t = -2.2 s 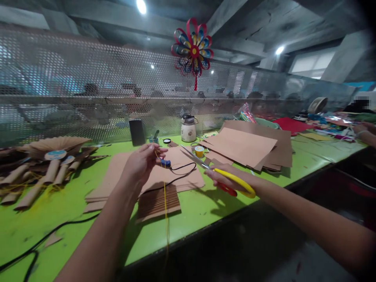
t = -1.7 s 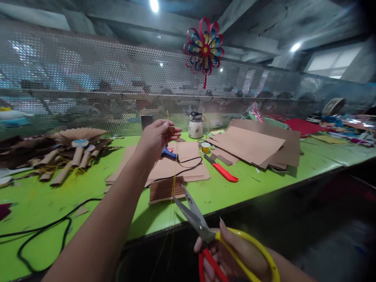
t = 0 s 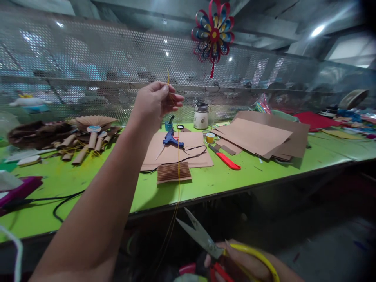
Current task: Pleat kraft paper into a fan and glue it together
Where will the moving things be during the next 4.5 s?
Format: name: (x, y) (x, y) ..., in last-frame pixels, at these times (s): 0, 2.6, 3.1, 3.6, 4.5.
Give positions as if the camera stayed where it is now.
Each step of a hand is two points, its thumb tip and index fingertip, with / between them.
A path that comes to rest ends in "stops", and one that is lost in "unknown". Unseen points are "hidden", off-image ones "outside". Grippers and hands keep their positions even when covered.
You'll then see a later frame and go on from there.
scissors with red and yellow handles: (216, 253) (331, 218) (316, 181) (234, 145) (234, 147)
yellow string: (179, 163) hidden hidden (171, 165) (174, 169)
right hand: (222, 239)/(208, 267) (367, 214)/(318, 196) (326, 166)/(298, 166) (236, 148)/(237, 144) (199, 138)/(196, 143)

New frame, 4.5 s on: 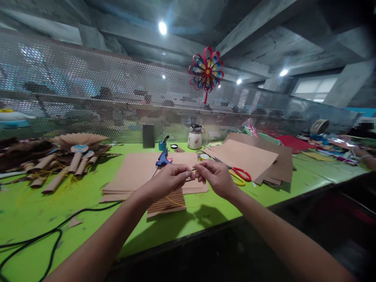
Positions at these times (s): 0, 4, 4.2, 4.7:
yellow string: (172, 201) (145, 189) (162, 185) (168, 186)
left hand: (193, 173)/(193, 181) (126, 171)/(123, 171) (158, 175)/(160, 174) (170, 180)/(168, 183)
right hand: (198, 167)/(195, 171) (175, 179)/(174, 181) (170, 182)/(170, 183) (171, 179)/(170, 182)

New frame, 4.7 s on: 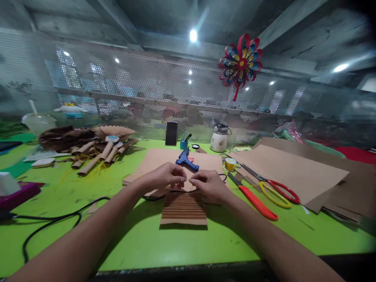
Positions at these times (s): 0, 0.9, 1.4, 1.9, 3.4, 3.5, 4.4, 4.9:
yellow string: (187, 188) (188, 185) (187, 185) (181, 187) (187, 221) (187, 222) (188, 218) (188, 214)
pleated kraft paper: (184, 210) (184, 210) (184, 210) (184, 210) (184, 210) (184, 210) (187, 206) (190, 204)
left hand: (190, 181)/(187, 184) (184, 180)/(175, 184) (181, 175)/(173, 180) (179, 180)/(177, 183) (159, 222)/(155, 227) (158, 222)/(155, 227) (165, 225)/(165, 218) (173, 214)/(168, 215)
right hand: (191, 180)/(189, 183) (195, 181)/(192, 183) (197, 182)/(197, 186) (190, 188)/(185, 185) (214, 225)/(217, 231) (214, 225)/(218, 232) (209, 230)/(203, 219) (205, 213)/(207, 217)

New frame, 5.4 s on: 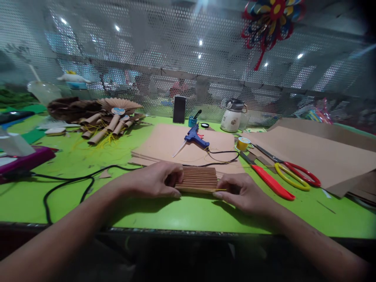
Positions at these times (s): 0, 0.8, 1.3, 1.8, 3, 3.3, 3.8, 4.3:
left hand: (181, 195)/(177, 186) (165, 184)/(160, 188) (164, 192)/(163, 196) (167, 186)/(164, 189) (174, 177)/(169, 179) (176, 178)/(173, 181) (175, 176)/(174, 179) (175, 168)/(171, 170)
right hand: (218, 193)/(220, 195) (236, 194)/(228, 191) (227, 194)/(229, 191) (224, 193)/(227, 194) (214, 189)/(209, 176) (209, 188)/(204, 171) (206, 185)/(201, 176) (209, 181)/(205, 182)

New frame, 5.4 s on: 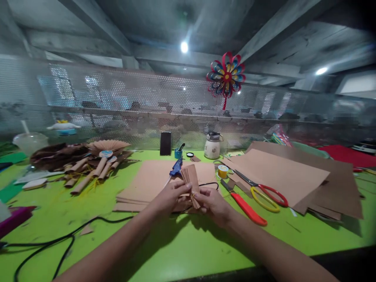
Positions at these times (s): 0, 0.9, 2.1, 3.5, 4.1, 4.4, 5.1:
yellow string: (196, 196) (191, 186) (201, 191) (194, 201) (196, 196) (195, 188) (197, 188)
pleated kraft paper: (192, 183) (183, 181) (195, 202) (193, 214) (197, 204) (194, 199) (188, 190)
left hand: (195, 185)/(200, 188) (186, 184)/(184, 189) (193, 201)/(197, 210) (195, 202)/(192, 218) (197, 201)/(188, 213) (197, 198)/(188, 211) (191, 188)/(198, 192)
right hand: (193, 195)/(189, 196) (191, 207)/(191, 216) (215, 186)/(213, 189) (198, 201)/(197, 201) (198, 196)/(198, 197) (203, 183)/(199, 188) (202, 187)/(202, 196)

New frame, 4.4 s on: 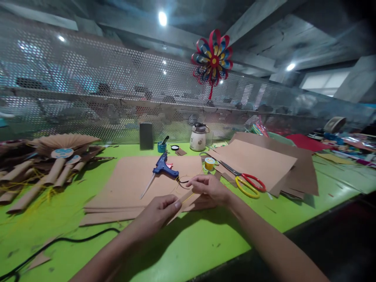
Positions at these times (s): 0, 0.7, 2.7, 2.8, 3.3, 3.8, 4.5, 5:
yellow string: (183, 190) (185, 189) (174, 195) (173, 195) (175, 184) (168, 191) (170, 190) (171, 189)
pleated kraft paper: (182, 201) (176, 193) (161, 184) (160, 184) (157, 184) (157, 185) (159, 188) (160, 187)
blue hot glue gun: (163, 167) (163, 167) (159, 165) (158, 166) (199, 123) (181, 179) stops
left hand: (186, 202)/(177, 216) (180, 193)/(187, 194) (164, 183)/(167, 188) (162, 183)/(166, 188) (161, 182)/(163, 191) stops
right hand: (193, 183)/(188, 187) (190, 186)/(190, 194) (163, 176)/(163, 172) (161, 173)/(163, 170) (196, 127)/(194, 125) (192, 174)/(180, 185) (191, 177)/(181, 192) (193, 176)/(183, 190)

